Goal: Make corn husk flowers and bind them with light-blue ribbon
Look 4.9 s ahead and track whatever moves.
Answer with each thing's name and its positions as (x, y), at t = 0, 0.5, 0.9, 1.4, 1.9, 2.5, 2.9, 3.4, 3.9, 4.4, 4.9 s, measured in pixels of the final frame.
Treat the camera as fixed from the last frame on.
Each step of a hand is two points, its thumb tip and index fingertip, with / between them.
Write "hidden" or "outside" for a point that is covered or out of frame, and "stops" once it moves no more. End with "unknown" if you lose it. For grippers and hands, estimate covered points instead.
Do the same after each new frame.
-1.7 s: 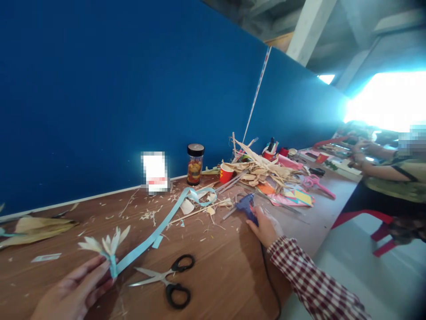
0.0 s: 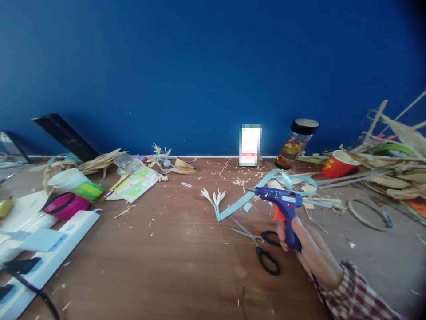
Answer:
blue hot glue gun: (283, 205) (277, 209) (272, 210) (252, 210) (247, 215) (245, 213) (245, 212) (244, 215) (246, 211) (235, 208) (235, 207)
right hand: (291, 219)/(282, 232) (284, 222)/(279, 240) (280, 226)/(275, 238) (267, 219)/(267, 241) (259, 224)/(263, 245) (258, 224)/(263, 245) (257, 223)/(264, 243) (257, 226)/(264, 245) (258, 222)/(264, 242) (250, 219)/(254, 235) (249, 219)/(253, 234)

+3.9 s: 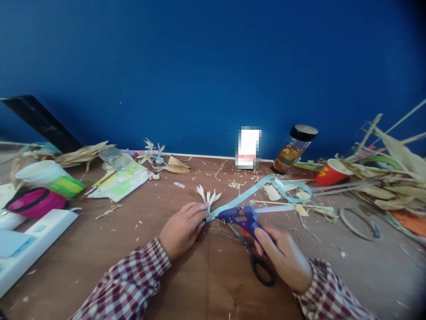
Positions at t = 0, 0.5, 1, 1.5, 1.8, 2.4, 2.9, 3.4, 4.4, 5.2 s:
blue hot glue gun: (244, 219) (236, 217) (236, 216) (234, 219) (234, 218) (235, 217) (238, 215) (236, 218) stops
left hand: (202, 221)/(213, 215) (203, 212)/(210, 212) (206, 211)/(212, 208) stops
right hand: (256, 231)/(261, 252) (247, 227)/(250, 244) (246, 226)/(249, 242) (244, 228)/(243, 239) (244, 227)/(240, 234) (245, 227)/(242, 235) (247, 225)/(247, 239) (246, 227)/(246, 238) (243, 229)/(242, 241) (244, 228)/(240, 234)

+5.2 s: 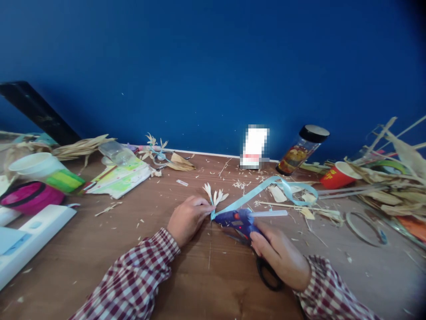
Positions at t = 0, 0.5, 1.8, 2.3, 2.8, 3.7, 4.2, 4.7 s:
blue hot glue gun: (241, 221) (240, 220) (244, 218) (242, 219) (240, 222) (242, 223) (346, 221) (382, 239)
left hand: (211, 211)/(216, 210) (211, 212)/(217, 210) (211, 211)/(217, 210) (211, 211)/(217, 210) (211, 211)/(217, 210) (211, 212)/(217, 210) (210, 213)/(213, 206) (220, 203)/(210, 209)
right hand: (252, 231)/(247, 237) (253, 232)/(251, 244) (255, 229)/(251, 235) (252, 230)/(249, 238) (251, 232)/(246, 236) (255, 233)/(257, 250) (361, 247)/(353, 228) (386, 255)/(385, 245)

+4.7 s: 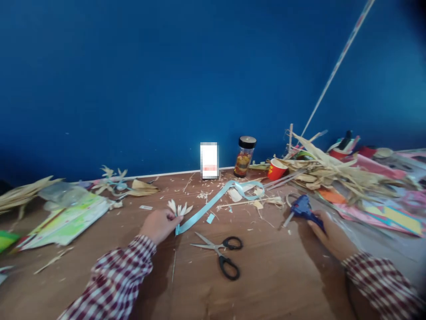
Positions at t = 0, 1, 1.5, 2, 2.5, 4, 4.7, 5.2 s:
corn husk flower sprig: (178, 215) (180, 218) (183, 220) (181, 220) (182, 220) (183, 217) (183, 216) (190, 211)
long light-blue ribbon: (218, 196) (214, 200) (214, 202) (214, 202) (214, 203) (214, 203) (214, 204) (214, 199)
left hand: (182, 217)/(174, 226) (185, 223)/(182, 226) (189, 226)/(187, 224) (189, 226)/(186, 230) (194, 228)/(192, 232) (193, 225)/(188, 230) (192, 225)/(188, 229) (193, 226)/(194, 223)
right hand: (309, 221)/(309, 214) (194, 221)/(194, 226) (196, 225)/(196, 232) (196, 224)/(198, 231) (196, 227)/(196, 234) (192, 235)/(194, 233) (191, 236)/(194, 231) (195, 228)/(198, 223)

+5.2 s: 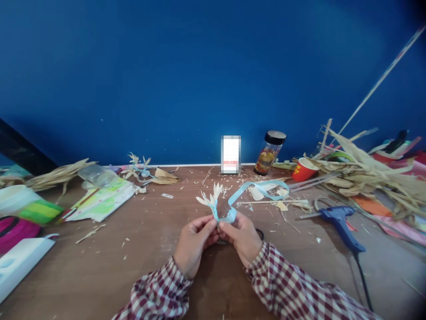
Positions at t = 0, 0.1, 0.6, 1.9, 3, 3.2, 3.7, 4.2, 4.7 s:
corn husk flower sprig: (213, 204) (213, 204) (211, 205) (213, 204) (212, 205) (216, 204) (223, 207) (224, 207) (220, 208)
left hand: (217, 219)/(217, 217) (219, 222)/(219, 218) (218, 223)/(218, 225) (219, 227)/(219, 232) (218, 221)/(220, 226) (219, 223)/(219, 229) (223, 229)/(220, 232) (223, 229)/(222, 227) (225, 231)/(225, 238)
right hand: (219, 222)/(221, 217) (220, 222)/(221, 217) (218, 222)/(220, 220) (219, 222)/(225, 223) (224, 217)/(217, 213) (221, 223)/(220, 222) (225, 223)/(224, 235) (223, 220)/(223, 231) (221, 221)/(220, 231)

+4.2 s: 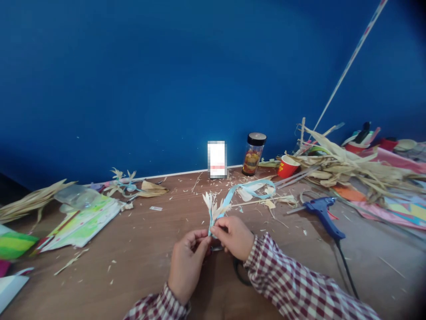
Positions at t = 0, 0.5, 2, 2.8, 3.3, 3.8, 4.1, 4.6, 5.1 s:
corn husk flower sprig: (212, 213) (209, 215) (209, 216) (208, 218) (206, 216) (203, 213) (202, 214) (209, 213) (208, 213)
left hand: (213, 236)/(212, 234) (215, 237)/(216, 245) (213, 236)/(212, 244) (213, 236)/(212, 235) (210, 231)/(212, 231) (208, 228)/(206, 227) (207, 229)/(206, 225) (207, 231)/(204, 226) (207, 229)/(208, 226)
right hand: (212, 227)/(214, 238) (210, 229)/(210, 238) (211, 231)/(213, 238) (210, 228)/(211, 229) (211, 227)/(209, 231) (207, 227)/(207, 226) (206, 230)/(207, 229) (209, 229)/(211, 231) (210, 230)/(209, 233)

